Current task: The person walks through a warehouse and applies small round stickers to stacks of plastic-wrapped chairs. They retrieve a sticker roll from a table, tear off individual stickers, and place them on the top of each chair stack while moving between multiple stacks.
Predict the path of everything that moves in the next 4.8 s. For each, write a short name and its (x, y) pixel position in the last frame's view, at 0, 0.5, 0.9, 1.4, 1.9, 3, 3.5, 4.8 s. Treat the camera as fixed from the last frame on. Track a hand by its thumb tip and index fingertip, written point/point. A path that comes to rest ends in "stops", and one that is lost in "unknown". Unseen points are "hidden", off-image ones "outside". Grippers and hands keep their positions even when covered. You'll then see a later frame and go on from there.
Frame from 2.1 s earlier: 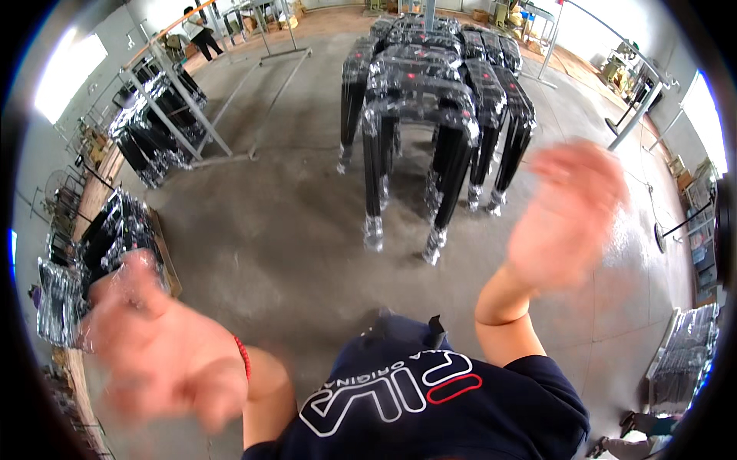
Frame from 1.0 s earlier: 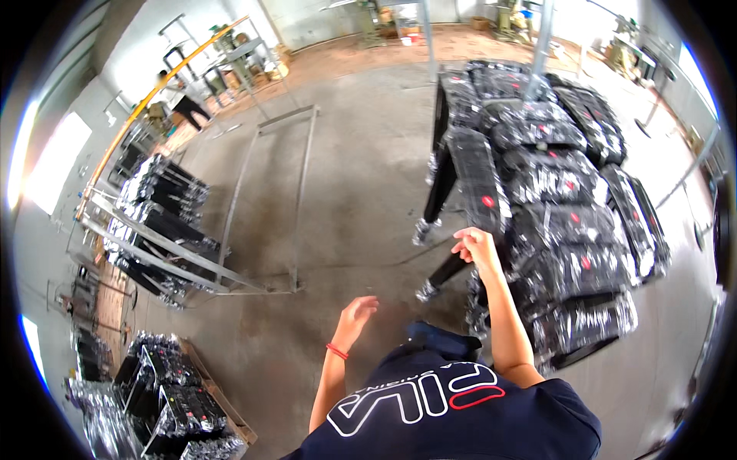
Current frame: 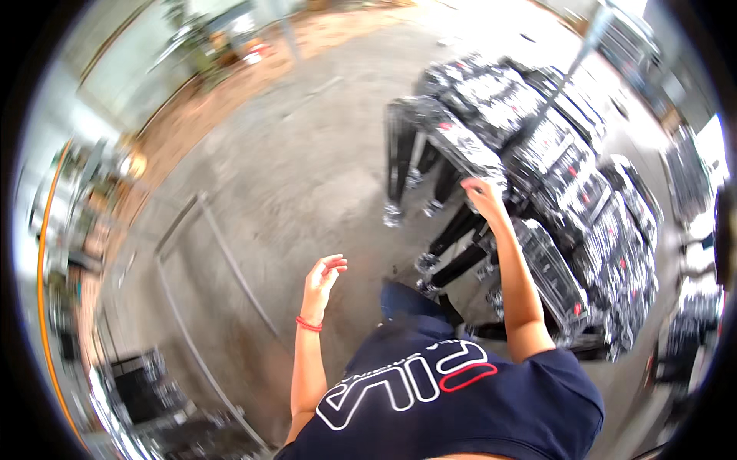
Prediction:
plastic-wrapped bundle of black chair frames with red sticker: (449, 138) (451, 149) (440, 171) (391, 198) (362, 225) (414, 453) outside (658, 396)
left hand: (339, 268)/(343, 256) (397, 170)/(405, 168) (415, 149)/(429, 149) (379, 178)/(394, 182) (343, 192)/(359, 198) (445, 435)/(442, 453) outside (674, 386)/(671, 386)
right hand: (468, 191)/(464, 186) (466, 146)/(477, 147) (453, 157)/(466, 164) (411, 190)/(433, 215) (374, 215)/(394, 245) outside outside (666, 406)/(655, 415)

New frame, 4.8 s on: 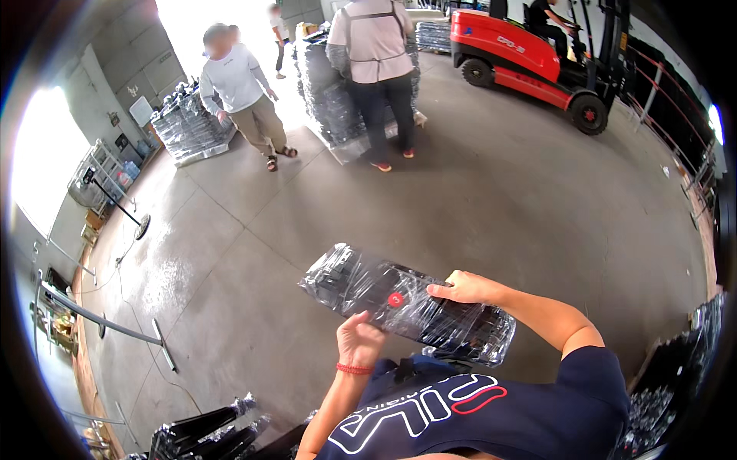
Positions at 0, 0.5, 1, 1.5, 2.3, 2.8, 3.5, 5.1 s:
plastic-wrapped bundle of black chair frames with red sticker: (404, 304) (335, 185) (308, 158) (290, 158) (271, 142) (271, 142) (271, 142) hidden
left hand: (366, 315)/(373, 294) (296, 172)/(301, 169) (279, 146)/(283, 146) (269, 148)/(274, 148) (242, 226)/(238, 223) (175, 263)/(174, 255) (143, 262)/(144, 255) (153, 163)/(154, 160)
right hand: (428, 289)/(452, 300) (332, 150)/(355, 160) (306, 118)/(324, 126) (288, 122)/(300, 126) (275, 172)/(274, 174) (176, 236)/(179, 237) (141, 221)/(142, 225) (168, 143)/(168, 145)

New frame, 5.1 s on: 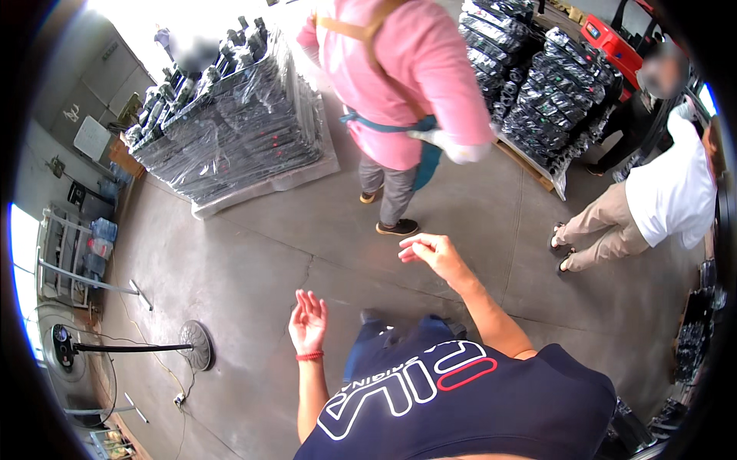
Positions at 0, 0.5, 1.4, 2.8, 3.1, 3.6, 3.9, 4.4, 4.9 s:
left hand: (297, 305)/(294, 290) (245, 216)/(245, 206) (175, 137)/(177, 130) (203, 110)/(205, 106) (213, 112)/(215, 107) (279, 164)/(284, 160) (325, 213)/(333, 211) (532, 291)/(539, 294) (539, 348)/(536, 349)
right hand: (414, 243)/(403, 244) (343, 159)/(336, 163) (235, 98)/(236, 105) (231, 87)/(235, 87) (254, 179)/(256, 181) (277, 372)/(276, 370) (353, 369)/(351, 365) (363, 401)/(360, 397) (430, 439)/(427, 437)

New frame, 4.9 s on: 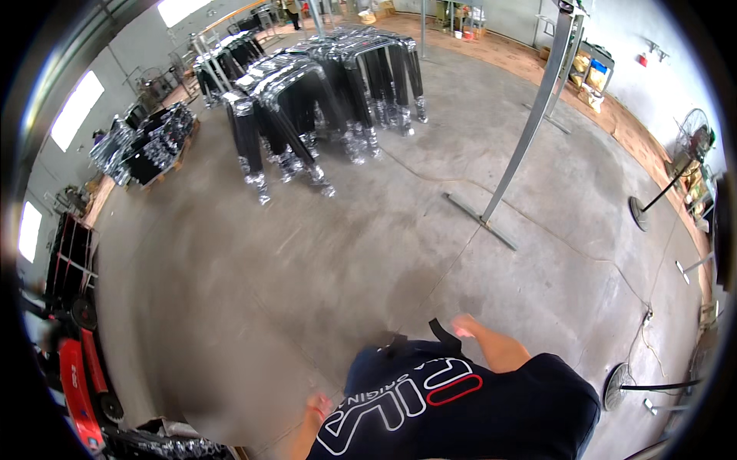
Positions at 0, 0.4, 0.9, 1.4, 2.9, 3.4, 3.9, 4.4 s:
left hand: (316, 390)/(319, 392) (320, 332)/(323, 333) (347, 120)/(349, 119) (402, 101)/(411, 95) (181, 144)/(183, 142) (181, 123)/(184, 121) (165, 145)/(167, 143) (168, 105)/(169, 103)
right hand: (448, 330)/(450, 332) (416, 251)/(419, 257) (460, 229)/(458, 231) (375, 68)/(372, 69) (227, 116)/(228, 105) (221, 108)/(225, 104) (171, 114)/(172, 115) (184, 100)/(187, 99)

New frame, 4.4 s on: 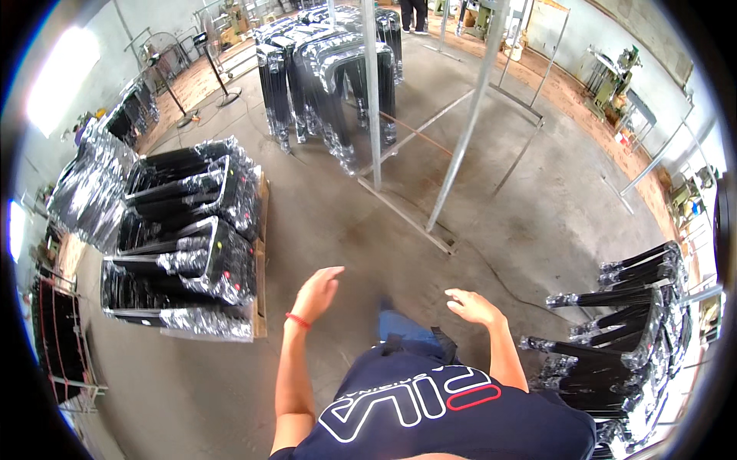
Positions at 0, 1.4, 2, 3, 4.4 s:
left hand: (333, 285)/(339, 273) (277, 77)/(283, 71) (233, 94)/(235, 93) (228, 56)/(232, 54) (288, 18)/(291, 17)
right hand: (449, 306)/(448, 294) (311, 82)/(315, 80) (256, 54)/(259, 49) (255, 33)/(258, 33) (295, 10)/(300, 8)

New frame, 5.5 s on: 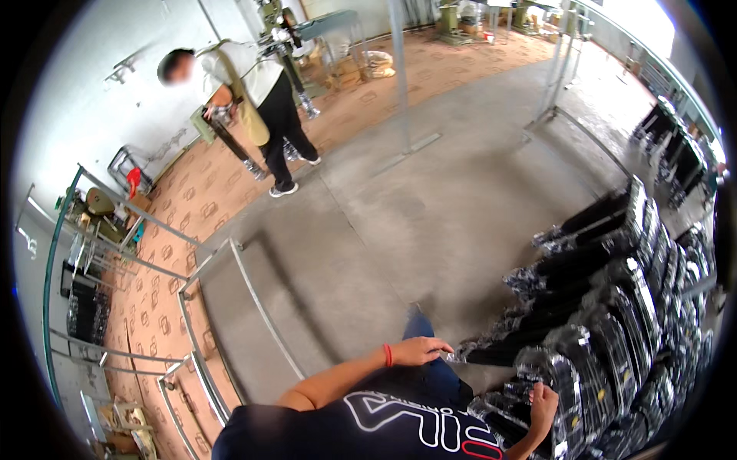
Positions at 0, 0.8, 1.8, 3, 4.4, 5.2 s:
left hand: (438, 354)/(452, 350) (344, 196)/(354, 190) (318, 91)/(323, 83) (331, 32)/(333, 30) (304, 31)/(304, 29) (310, 33)/(309, 32)
right hand: (537, 384)/(539, 386) (385, 184)/(381, 172) (348, 76)/(348, 71) outside (313, 29)/(312, 30) (316, 33)/(317, 35)

